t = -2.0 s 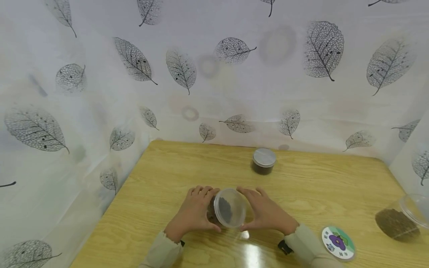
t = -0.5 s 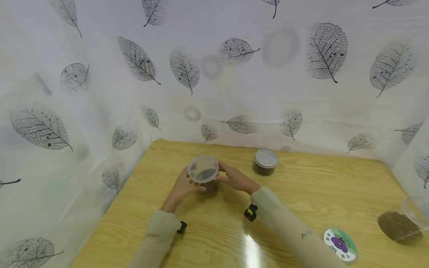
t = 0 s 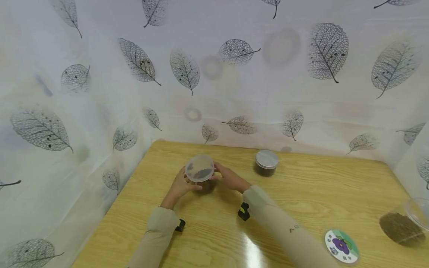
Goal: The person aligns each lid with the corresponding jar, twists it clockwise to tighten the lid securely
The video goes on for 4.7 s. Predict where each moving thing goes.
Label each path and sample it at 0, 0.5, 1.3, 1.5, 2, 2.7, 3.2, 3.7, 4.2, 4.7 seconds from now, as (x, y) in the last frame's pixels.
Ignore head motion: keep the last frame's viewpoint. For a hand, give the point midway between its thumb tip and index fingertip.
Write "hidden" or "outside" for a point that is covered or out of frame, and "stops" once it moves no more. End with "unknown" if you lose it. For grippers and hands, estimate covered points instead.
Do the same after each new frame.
left hand: (197, 175) (194, 175) (189, 177) (187, 180) (188, 187) (223, 197) (244, 205) (255, 206) (263, 212) (279, 217)
right hand: (209, 170) (206, 170) (204, 171) (208, 173) (216, 184) (241, 195) (260, 206) (294, 202) (337, 199) (384, 191)

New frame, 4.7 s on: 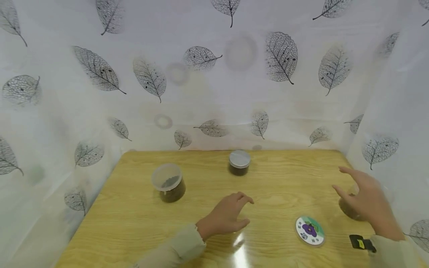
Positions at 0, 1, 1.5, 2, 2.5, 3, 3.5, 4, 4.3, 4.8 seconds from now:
lid with purple flower label: (310, 231) (310, 231) (310, 231) (311, 231) (306, 232) (302, 234) (302, 234) (302, 234) (302, 234) (297, 231)
clear jar with brown contents: (351, 206) (351, 206) (351, 206) (355, 202) (358, 197) (353, 198) (353, 197) (354, 197) (353, 197) (348, 195)
left hand: (252, 212) (293, 228) (308, 239) (309, 241) (304, 242) (307, 240) (310, 242) (309, 241) (308, 240) (305, 234)
right hand: (336, 176) (380, 179) (377, 183) unknown

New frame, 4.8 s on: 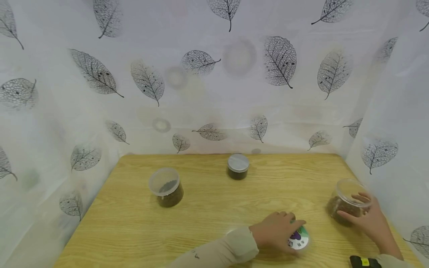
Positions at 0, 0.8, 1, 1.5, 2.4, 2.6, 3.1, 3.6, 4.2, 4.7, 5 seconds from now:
lid with purple flower label: (297, 237) (274, 222) (270, 218) (259, 209) (249, 199) (249, 199) (256, 199) (260, 200) stops
clear jar with brown contents: (349, 202) (316, 198) (309, 199) (296, 200) (279, 204) (276, 204) (275, 206) (277, 206) stops
left hand: (304, 240) (282, 223) (278, 218) (266, 208) (255, 198) (255, 197) (261, 198) (266, 199) stops
right hand: (351, 201) (317, 198) (310, 199) (297, 202) (281, 207) (277, 208) stops

